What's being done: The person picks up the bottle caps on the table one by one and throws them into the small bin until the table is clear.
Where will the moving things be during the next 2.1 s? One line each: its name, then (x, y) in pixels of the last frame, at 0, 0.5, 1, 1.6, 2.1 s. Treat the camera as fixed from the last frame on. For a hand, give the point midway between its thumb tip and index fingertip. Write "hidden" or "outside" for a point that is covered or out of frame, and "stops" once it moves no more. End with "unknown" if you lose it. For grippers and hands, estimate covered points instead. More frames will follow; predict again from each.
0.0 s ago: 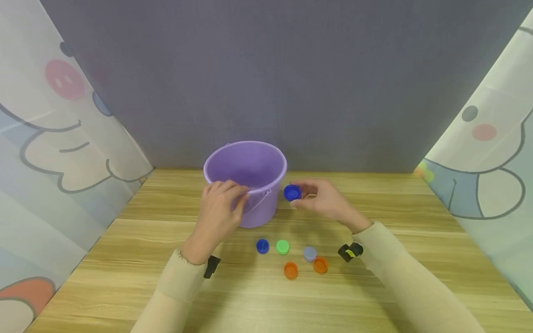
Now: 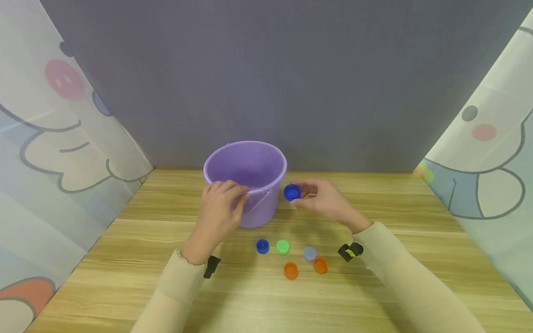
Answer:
dark blue bottle cap: (292, 192) (292, 185) (289, 179) (281, 169) hidden
right hand: (292, 197) (292, 190) (288, 184) (280, 172) unknown

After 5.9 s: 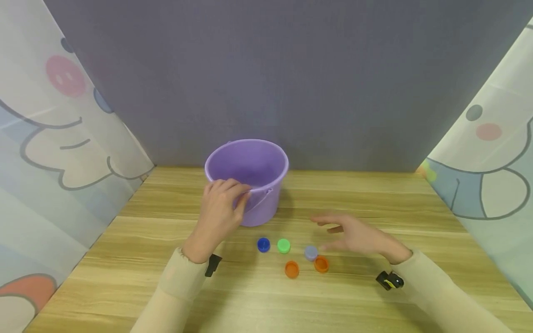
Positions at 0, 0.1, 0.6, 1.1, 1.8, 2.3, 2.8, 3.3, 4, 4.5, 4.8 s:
orange bottle cap: (321, 265) (321, 265) (321, 265) (321, 265) (321, 265) (320, 263) (321, 260) (321, 254) (314, 241) (311, 231) (308, 225)
right hand: (316, 236) (318, 239) (323, 254) (326, 259) (323, 268) (321, 272) (321, 267) (320, 259) (316, 248) (312, 238) (310, 231)

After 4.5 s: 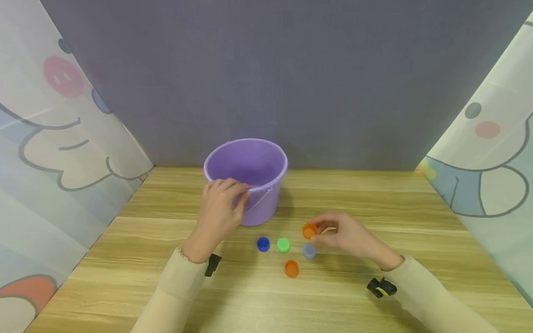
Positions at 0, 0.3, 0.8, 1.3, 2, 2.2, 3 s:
orange bottle cap: (310, 230) (307, 224) (303, 217) (301, 208) (298, 195) (297, 191) hidden
right hand: (311, 237) (309, 230) (305, 221) (303, 213) (298, 200) (296, 195) unknown

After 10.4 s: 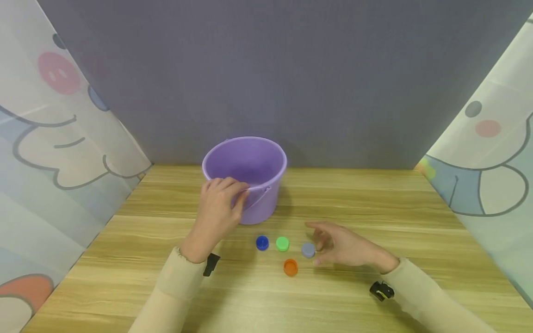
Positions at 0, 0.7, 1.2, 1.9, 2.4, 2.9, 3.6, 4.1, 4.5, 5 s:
pale lavender-blue bottle cap: (308, 250) (308, 250) (309, 251) (310, 246) (308, 240) (307, 230) (311, 215) (307, 206) (304, 199) (301, 192)
right hand: (311, 247) (308, 253) (307, 257) (309, 251) (307, 247) (308, 237) (311, 221) (307, 213) (303, 206) (300, 198)

